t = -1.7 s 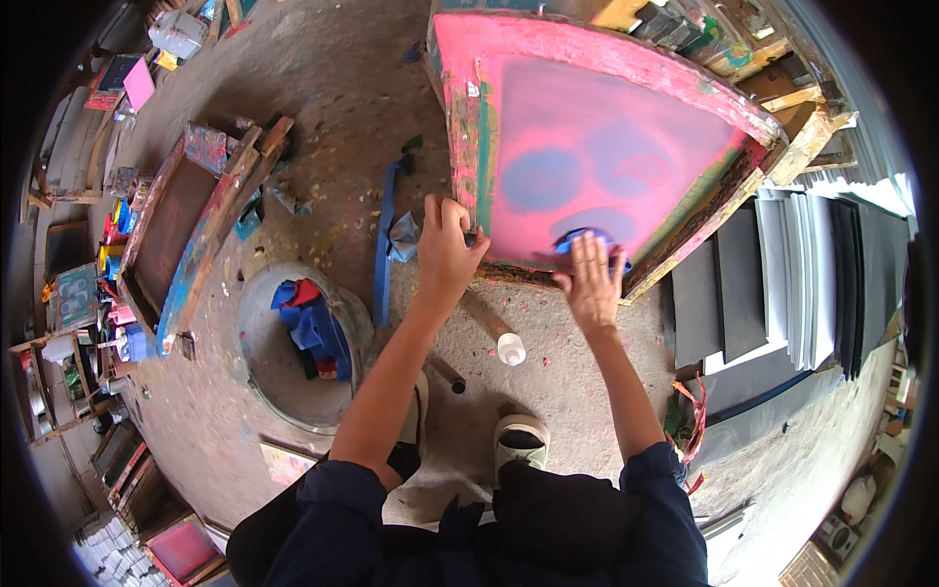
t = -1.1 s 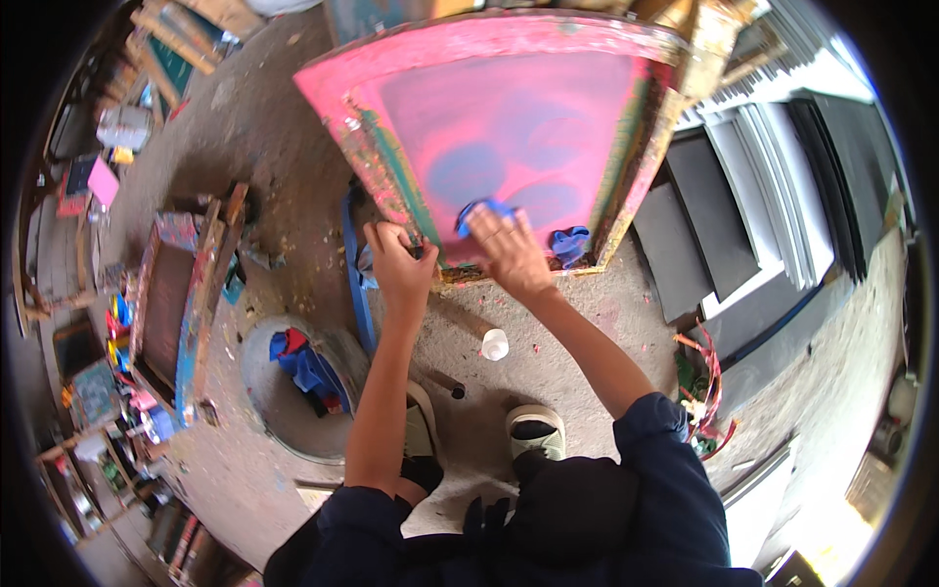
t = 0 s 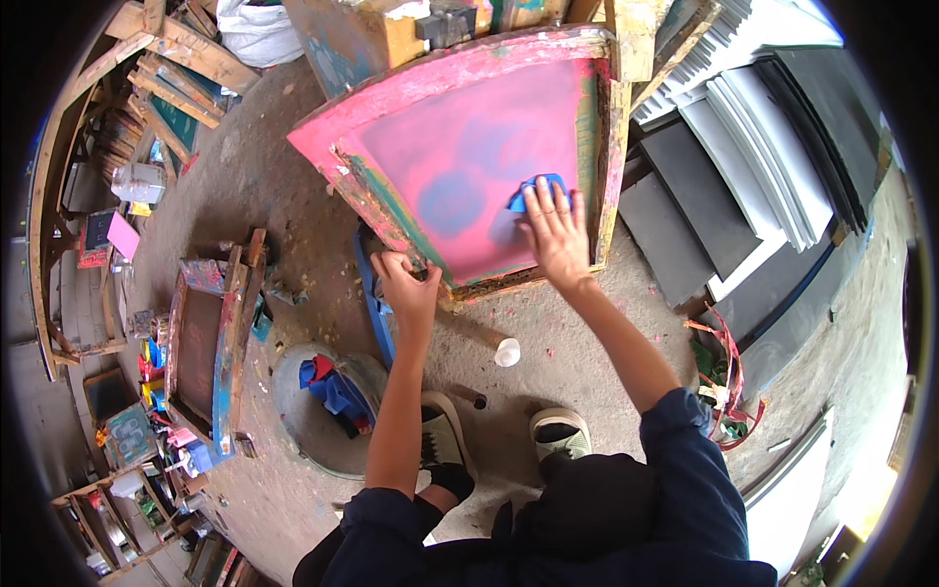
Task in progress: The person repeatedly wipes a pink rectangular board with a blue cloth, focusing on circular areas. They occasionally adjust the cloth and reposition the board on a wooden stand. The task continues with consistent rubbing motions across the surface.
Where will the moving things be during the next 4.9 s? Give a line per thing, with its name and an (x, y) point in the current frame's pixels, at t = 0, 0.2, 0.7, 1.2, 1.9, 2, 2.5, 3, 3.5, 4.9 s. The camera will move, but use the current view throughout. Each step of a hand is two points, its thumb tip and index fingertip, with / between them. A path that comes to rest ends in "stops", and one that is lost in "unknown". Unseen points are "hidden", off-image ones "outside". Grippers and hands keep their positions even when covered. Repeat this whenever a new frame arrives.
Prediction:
pink screen-printing frame: (481, 161) (490, 169) (490, 170) (506, 165) (480, 198) stops
blue cloth: (537, 192) (495, 243) (524, 299) (535, 300) stops
darker blue cloth: (567, 245) (567, 245) (567, 245) (565, 258) (537, 439) (526, 440) (487, 408) (555, 337) (553, 317) (540, 372)
small white plastic bottle: (506, 352) (506, 352) (506, 352) (506, 352) (506, 352) (506, 352) (506, 352) (517, 346) (499, 329) (512, 369)
left hand: (432, 258)/(409, 263) (435, 261)/(413, 264) (459, 293)/(450, 292) (454, 306)/(448, 305) (546, 392)/(522, 341) (529, 397)/(501, 347) (507, 413)/(506, 377) (527, 360)/(521, 332) (514, 342)/(504, 298) (522, 390)/(479, 370)
right hand: (523, 224)/(523, 189) (519, 262)/(485, 246) (549, 309)/(524, 293) (571, 251)/(569, 243) (585, 349)/(569, 337) (592, 349)/(570, 333) (516, 336)/(496, 316) (572, 314)/(564, 303) (578, 270)/(561, 250) (537, 315)/(517, 298)

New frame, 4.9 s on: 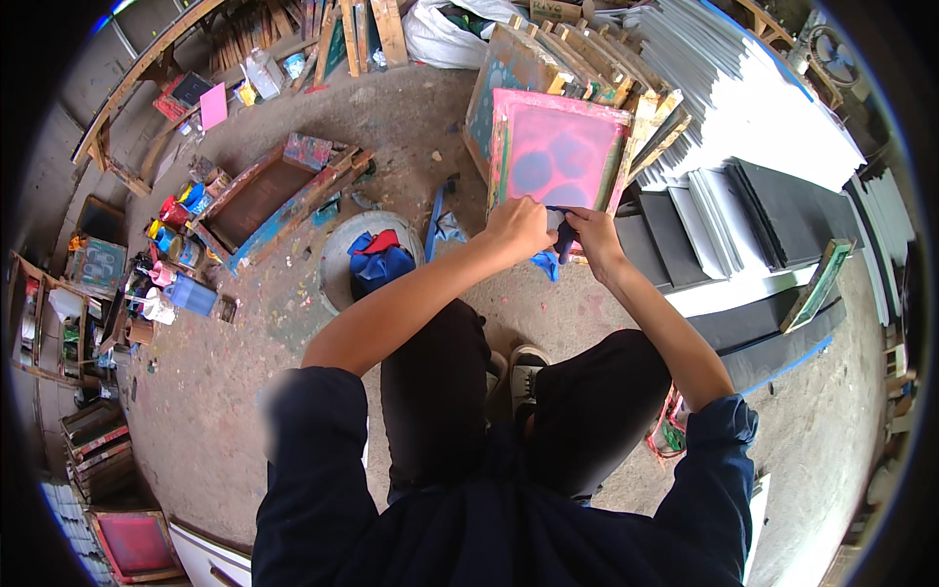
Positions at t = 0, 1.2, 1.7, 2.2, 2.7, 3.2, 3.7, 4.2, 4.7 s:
darker blue cloth: (563, 232) (558, 236) (533, 286) (522, 236) (522, 243) (527, 241) (526, 224) (523, 219) (522, 214)
small white plastic bottle: (552, 220) (508, 243) (508, 287) (500, 277) stops
left hand: (553, 234)/(531, 222) (518, 255)/(516, 237) (511, 298)/(516, 282) (499, 249)/(499, 230) (499, 240)/(501, 220) (499, 228)/(490, 193) stops
right hand: (567, 211)/(557, 206) (575, 222)/(564, 219) (550, 278)/(542, 277) (536, 240)/(525, 218) (539, 261)/(525, 242) (536, 245)/(521, 218) (536, 257)/(522, 225) (533, 243)/(519, 220) (534, 230)/(522, 213)

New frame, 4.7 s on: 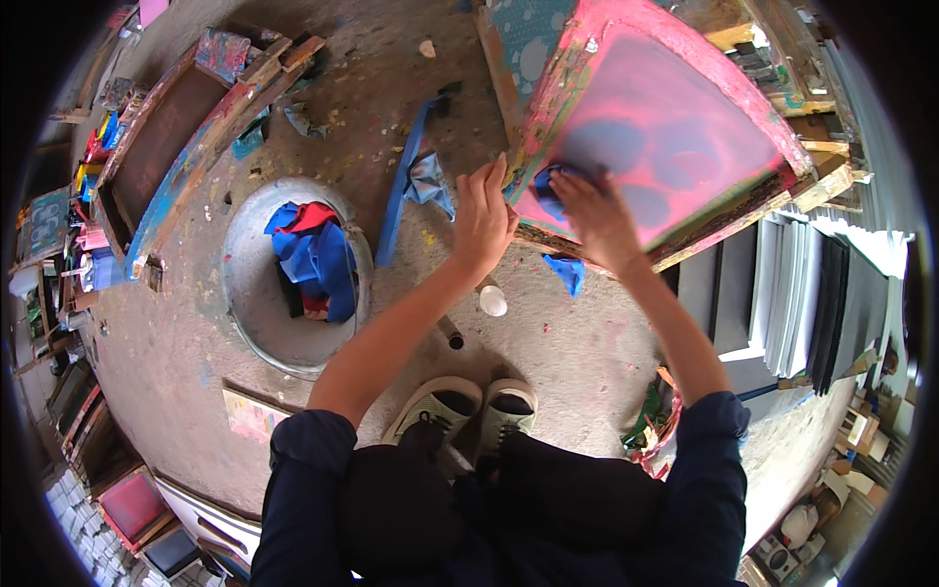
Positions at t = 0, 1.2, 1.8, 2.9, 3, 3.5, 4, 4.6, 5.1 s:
blue cloth: (566, 271) (566, 271) (566, 271) (566, 271) (566, 271) (566, 271) (573, 272) (598, 188) (565, 180)
darker blue cloth: (552, 188) (582, 208) (573, 199) (578, 192) (546, 190) (537, 212) (531, 249) stops
right hand: (564, 218)/(551, 189) (589, 237)/(580, 216) (563, 235)/(559, 204) (582, 221)/(569, 191) (567, 226)/(548, 196) (557, 244)/(537, 216) (579, 268)/(586, 257) (576, 213)/(576, 187) (542, 224)/(551, 187)

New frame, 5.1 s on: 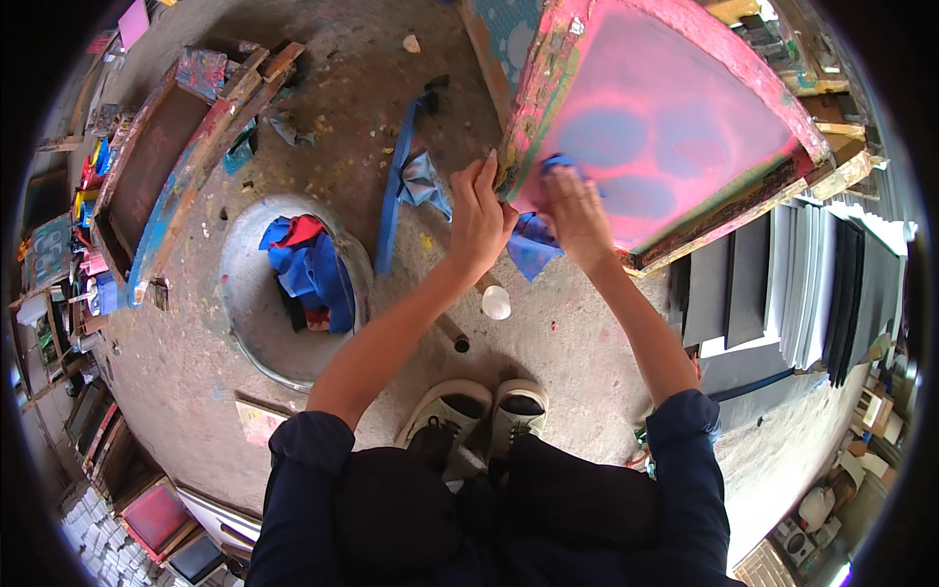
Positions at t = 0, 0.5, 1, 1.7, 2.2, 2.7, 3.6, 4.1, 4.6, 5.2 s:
pink screen-printing frame: (653, 135) (651, 128) (642, 127) (613, 123) (609, 131) (618, 129) (631, 128) (633, 129) (625, 133) (637, 135)
blue cloth: (562, 170) (539, 192) (555, 185) (527, 186) (532, 201) (576, 201) (616, 190) (559, 192) (572, 250) (535, 304)
left hand: (511, 202)/(489, 153) (510, 205)/(491, 156) (503, 203)/(484, 156) (494, 209)/(474, 159) (494, 208)/(473, 157) (494, 206)/(475, 153) (494, 200)/(481, 153) stops
right hand: (541, 217)/(548, 178) (542, 234)/(532, 195) (549, 222)/(541, 185) (523, 217)/(521, 176) (527, 239)/(522, 200) (560, 234)/(558, 199) (588, 214)/(589, 181) (562, 222)/(553, 185) (583, 275)/(571, 255) (542, 280)/(531, 253)

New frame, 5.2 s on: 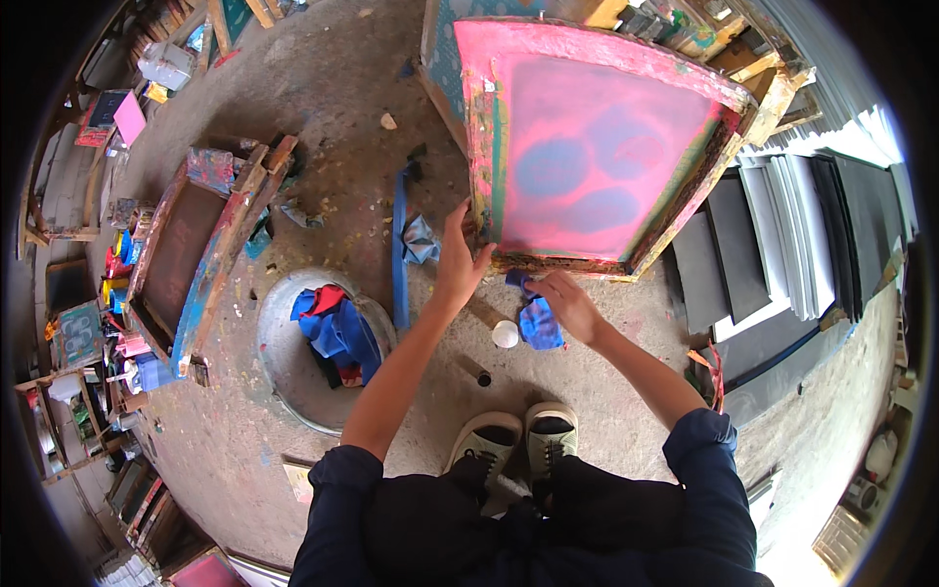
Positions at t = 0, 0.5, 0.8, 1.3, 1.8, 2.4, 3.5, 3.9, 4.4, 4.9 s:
pink screen-printing frame: (594, 154) (593, 156) (658, 129) hidden hidden hidden hidden (682, 114) (593, 176) (599, 183)
darker blue cloth: (521, 282) (535, 313) stops
left hand: (494, 245)/(467, 201) (499, 233)/(479, 201) (504, 230)/(479, 185) unknown
right hand: (547, 307)/(530, 284) (651, 233)/(675, 215) (707, 232)/(717, 222) unknown

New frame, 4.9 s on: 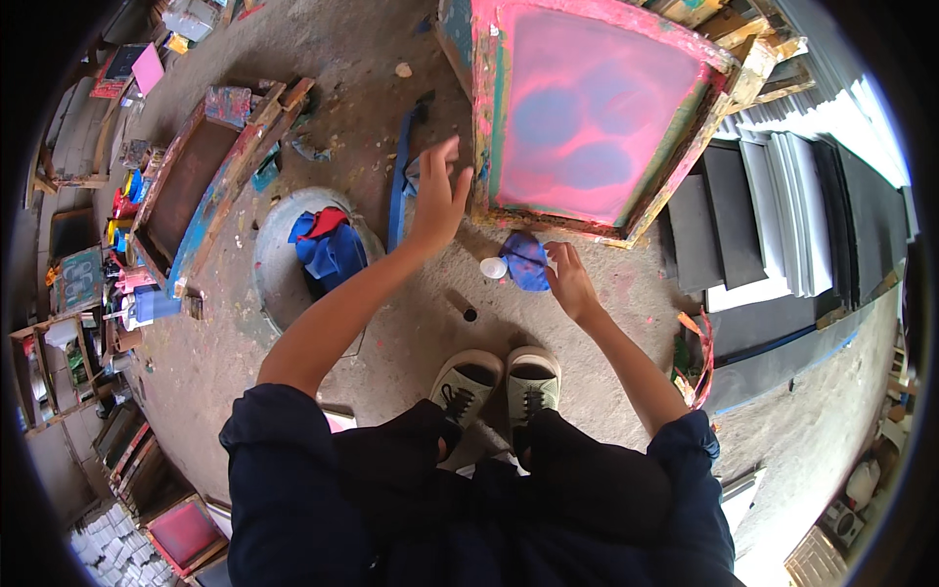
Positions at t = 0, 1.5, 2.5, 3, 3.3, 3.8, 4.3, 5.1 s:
darker blue cloth: (522, 251) (554, 268) (541, 266) (532, 264) (529, 260) (529, 260) (527, 257) (561, 170)
left hand: (470, 172)/(456, 141) (550, 264)/(545, 254) (483, 281)/(482, 245) (513, 285)/(509, 260) (517, 283)/(505, 262) (519, 280)/(503, 263) (501, 280)/(497, 258) (493, 197)/(471, 161)
right hand: (548, 268)/(548, 245) (576, 275)/(601, 217) (556, 259)/(553, 248) (538, 255)/(534, 242) (532, 259)/(525, 247) (536, 257)/(527, 246) (545, 245)/(540, 235) (547, 198)/(527, 174)

